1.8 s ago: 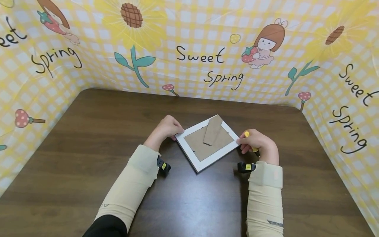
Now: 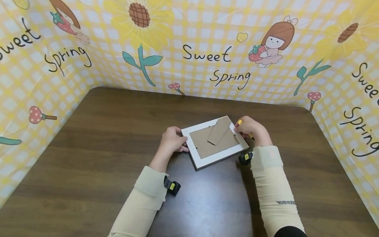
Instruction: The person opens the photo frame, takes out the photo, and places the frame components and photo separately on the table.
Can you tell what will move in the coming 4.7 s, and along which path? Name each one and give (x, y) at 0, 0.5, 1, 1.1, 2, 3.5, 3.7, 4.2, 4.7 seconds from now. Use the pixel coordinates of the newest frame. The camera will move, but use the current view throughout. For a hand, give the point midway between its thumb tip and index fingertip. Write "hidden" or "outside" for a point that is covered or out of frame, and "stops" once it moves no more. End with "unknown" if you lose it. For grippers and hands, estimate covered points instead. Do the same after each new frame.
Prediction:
yellow-handled screwdriver: (243, 129) (249, 131) (252, 137) (253, 139) (262, 131) (218, 132) (216, 131) stops
left hand: (179, 135) (181, 130) (184, 125) (184, 124) (182, 130) (185, 136) stops
right hand: (228, 130) (231, 132) (234, 136) (234, 137) (247, 112) (226, 121) (225, 122) stops

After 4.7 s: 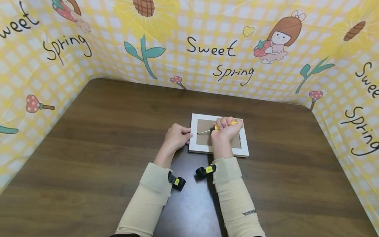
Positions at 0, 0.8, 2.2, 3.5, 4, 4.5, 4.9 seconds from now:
yellow-handled screwdriver: (216, 128) (207, 122) (208, 123) (238, 118) (287, 124) (295, 133) (300, 138)
left hand: (186, 132) (186, 132) (184, 133) (184, 133) (180, 137) (181, 142) (183, 143)
right hand: (226, 120) (211, 112) (215, 112) (246, 111) (277, 110) unknown

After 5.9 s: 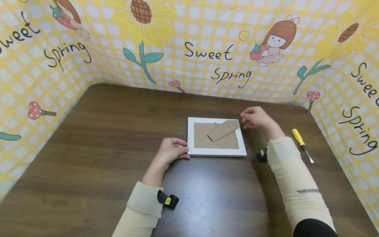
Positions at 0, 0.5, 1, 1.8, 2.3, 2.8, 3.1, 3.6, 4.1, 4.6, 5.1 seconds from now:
left hand: (182, 147) (183, 145) (183, 143) (180, 134) (179, 130) (179, 126) (179, 125) (176, 133) (186, 140) (188, 141) (186, 138)
right hand: (234, 116) (230, 120) (232, 122) (235, 127) (236, 132) (236, 135) (236, 137) (232, 123) (220, 124) (223, 126) (222, 129)

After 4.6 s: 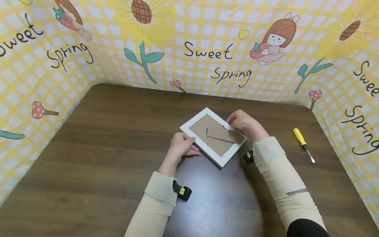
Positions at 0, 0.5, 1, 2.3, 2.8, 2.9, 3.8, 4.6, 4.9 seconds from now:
wooden photo frame: (213, 136) (211, 137) (210, 137) (207, 138) stops
left hand: (189, 140) (186, 137) (184, 133) (182, 128) (181, 129) (180, 132) (179, 145) (180, 146) (181, 143)
right hand: (223, 126) (223, 128) (223, 131) (222, 140) (221, 137) (220, 137) (217, 138) stops

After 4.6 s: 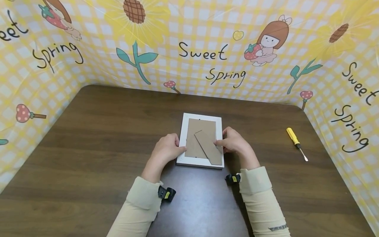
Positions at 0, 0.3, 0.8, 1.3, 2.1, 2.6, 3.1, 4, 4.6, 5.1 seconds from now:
wooden photo frame: (201, 140) (201, 138) (201, 135) (202, 133) (202, 131) (203, 130) (206, 128) (209, 128) stops
left hand: (176, 148) (177, 145) (176, 138) (179, 136) (181, 132) (185, 130) (193, 128) (193, 127) (196, 126) (203, 129)
right hand: (212, 140) (212, 139) (211, 139) (210, 138) (210, 136) (209, 136) (209, 136) (214, 110) (203, 107) (206, 108)

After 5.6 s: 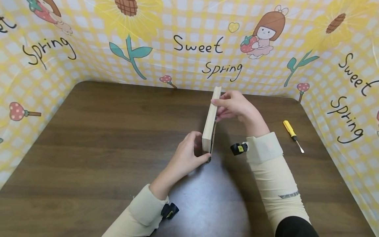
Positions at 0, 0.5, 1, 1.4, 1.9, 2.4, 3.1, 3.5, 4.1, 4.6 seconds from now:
wooden photo frame: (211, 122) (215, 122) (217, 121) (217, 122) (215, 124) (215, 128) (209, 133) stops
left hand: (200, 144) (203, 148) (203, 147) (204, 148) (203, 149) (204, 151) (200, 155) (198, 158) (198, 159) (187, 135)
right hand: (208, 102) (212, 102) (215, 103) (218, 104) (221, 107) (225, 110) (218, 122) (217, 126) (218, 126) (222, 125)

